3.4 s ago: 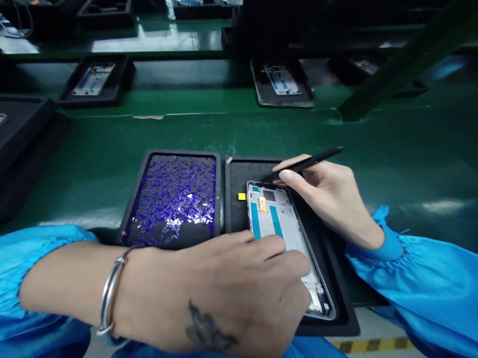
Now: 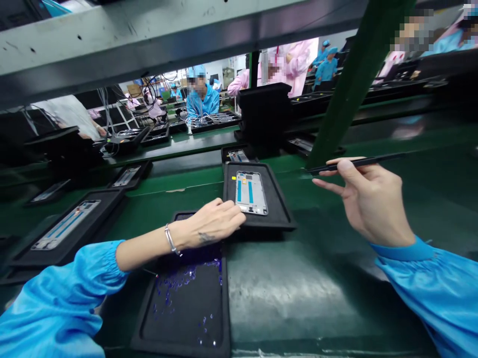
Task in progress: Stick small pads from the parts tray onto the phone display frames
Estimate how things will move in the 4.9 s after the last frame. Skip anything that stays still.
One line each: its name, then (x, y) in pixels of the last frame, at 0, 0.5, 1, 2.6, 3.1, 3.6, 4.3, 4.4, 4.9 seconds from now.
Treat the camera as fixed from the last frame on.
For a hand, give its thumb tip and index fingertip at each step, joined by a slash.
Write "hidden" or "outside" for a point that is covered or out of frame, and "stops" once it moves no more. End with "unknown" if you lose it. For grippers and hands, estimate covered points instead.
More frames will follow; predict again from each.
black tweezers: (355, 163) (341, 165) (334, 169) hidden hidden (266, 199) (298, 200) (295, 198) (283, 196)
black tray with phone frame: (254, 195) (195, 168) (173, 174) stops
left hand: (239, 223)/(233, 223) (189, 186)/(189, 179) (217, 180)/(219, 172) (171, 259)/(172, 259) (176, 268)/(179, 269) (191, 256)/(190, 265) (263, 211)/(259, 217) stops
right hand: (336, 162)/(334, 165) (325, 165)/(323, 166) (316, 168)/(314, 170) unknown

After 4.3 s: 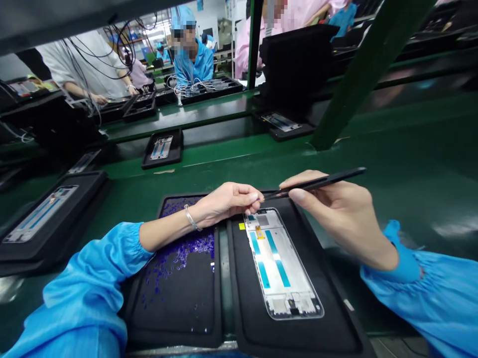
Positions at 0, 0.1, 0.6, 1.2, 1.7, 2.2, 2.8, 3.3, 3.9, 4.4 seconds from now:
black tweezers: (317, 183) (312, 181) (294, 177) (307, 170) (296, 181) (285, 192) (282, 197) (281, 194) stops
small purple pad: (262, 199) (262, 199) (260, 200) (267, 192) (261, 203) (253, 210) stops
left hand: (267, 197)/(261, 203) (266, 196)/(262, 203) (266, 197)/(261, 207) (271, 201)/(264, 208) (285, 314)/(273, 315) (275, 305)/(268, 319) (275, 304)/(269, 324) (273, 308)/(268, 323) stops
right hand: (287, 187)/(282, 188) (284, 186)/(279, 187) (281, 179)/(275, 182) (292, 171)/(287, 175) (278, 186)/(276, 186) (267, 197)/(266, 199) (266, 203)/(264, 204) (265, 201)/(265, 201) stops

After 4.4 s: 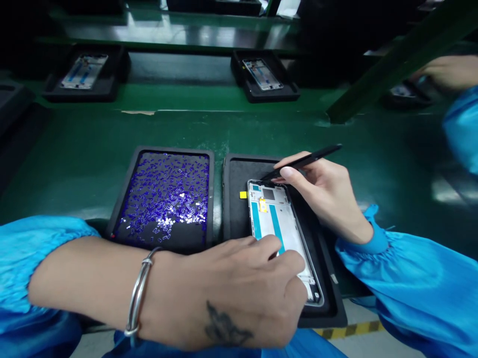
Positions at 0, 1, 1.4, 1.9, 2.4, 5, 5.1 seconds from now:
black tweezers: (301, 163) outside outside outside (450, 121) hidden (294, 147)
black tray with phone frame: (281, 236) (300, 239) (259, 151) (200, 68) (144, 58) stops
black tray with phone frame: (264, 76) (264, 76) (264, 76) (264, 76) (262, 64) (274, 232) (274, 232)
left hand: (272, 284)/(266, 294) (249, 277)/(243, 275) (216, 187)/(209, 183) (183, 108)/(184, 98) (238, 95)/(242, 81) (146, 227)/(145, 236) (164, 214)/(162, 224)
right hand: (280, 167)/(276, 168) (456, 112)/(413, 116) outside/(433, 112) (469, 105)/(423, 112) (430, 114)/(395, 118) unknown

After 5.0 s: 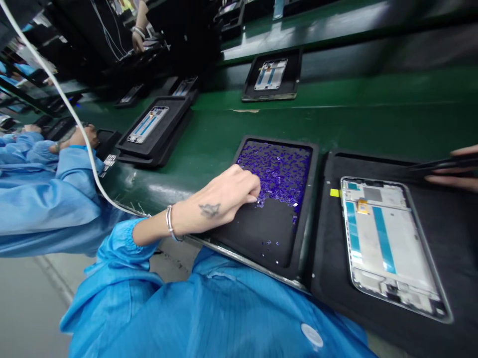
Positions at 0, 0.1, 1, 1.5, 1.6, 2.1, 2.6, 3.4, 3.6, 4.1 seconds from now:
small purple pad: hidden hidden (463, 172) (470, 175) (468, 177) (459, 183) (469, 179) (472, 183) outside (382, 185)
left hand: (255, 196)/(251, 203) (276, 189)/(272, 196) outside/(444, 185) outside/(451, 188) outside/(457, 188) outside/(439, 197) outside/(445, 192) outside/(443, 191) (424, 312)/(401, 284) (387, 291)/(359, 290)

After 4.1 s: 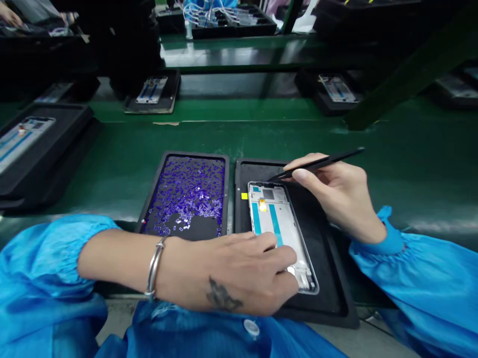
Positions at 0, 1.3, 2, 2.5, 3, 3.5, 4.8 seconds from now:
black tweezers: (317, 164) (298, 169) (296, 167) (297, 167) (428, 126) outside (400, 190)
black tray with phone frame: (288, 237) (288, 237) (288, 237) (288, 237) (287, 248) (275, 169) (217, 91)
black tray with phone frame: (335, 92) (335, 92) (335, 92) (335, 92) (335, 92) (335, 92) (316, 85)
left hand: (278, 279)/(264, 284) (279, 279)/(267, 292) (279, 282)/(261, 289) (274, 284)/(264, 293) (264, 355)/(253, 322) (262, 217)/(256, 210) (302, 116)/(305, 105)
right hand: (290, 170)/(284, 170) (278, 176)/(273, 175) (276, 173)/(273, 174) (278, 173)/(274, 174) (381, 129)/(365, 130) outside (375, 191)/(351, 181)

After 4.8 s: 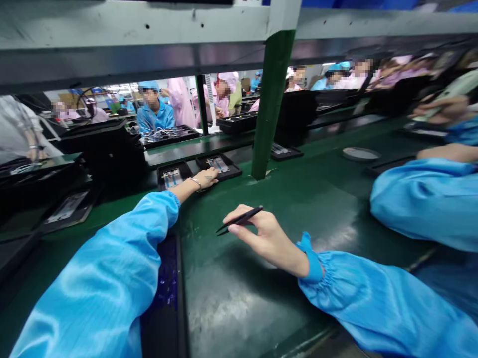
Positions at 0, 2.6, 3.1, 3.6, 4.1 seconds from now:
black tweezers: (240, 220) hidden hidden (224, 200) (239, 204)
black tray with phone frame: (219, 166) (240, 271) stops
left hand: (220, 183)/(219, 176) (106, 313)/(116, 314) (107, 312)/(122, 314) (151, 261)/(154, 264) (209, 223)/(214, 232)

